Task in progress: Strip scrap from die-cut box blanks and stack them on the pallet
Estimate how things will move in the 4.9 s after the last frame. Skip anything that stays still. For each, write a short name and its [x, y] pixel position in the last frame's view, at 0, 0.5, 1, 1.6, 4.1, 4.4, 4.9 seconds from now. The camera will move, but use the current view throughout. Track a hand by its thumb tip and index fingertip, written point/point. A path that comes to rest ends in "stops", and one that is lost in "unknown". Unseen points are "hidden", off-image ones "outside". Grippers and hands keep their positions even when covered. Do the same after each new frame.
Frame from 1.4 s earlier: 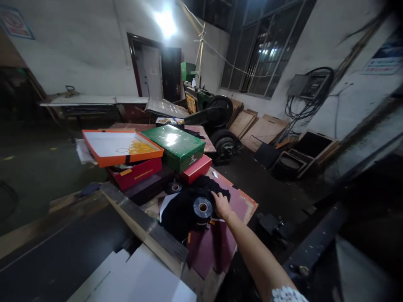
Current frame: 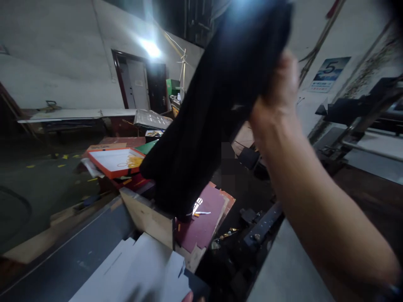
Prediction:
black cloth: [217, 105] hidden hidden outside hidden hidden outside

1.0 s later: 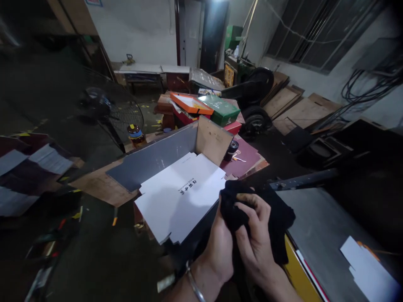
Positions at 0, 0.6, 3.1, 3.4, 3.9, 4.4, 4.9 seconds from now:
black cloth: [258, 214] [200, 216] hidden hidden outside outside outside
left hand: [217, 199]/[234, 192] [182, 179]/[182, 170] unknown
right hand: [237, 219]/[231, 204] [179, 208]/[178, 208] unknown

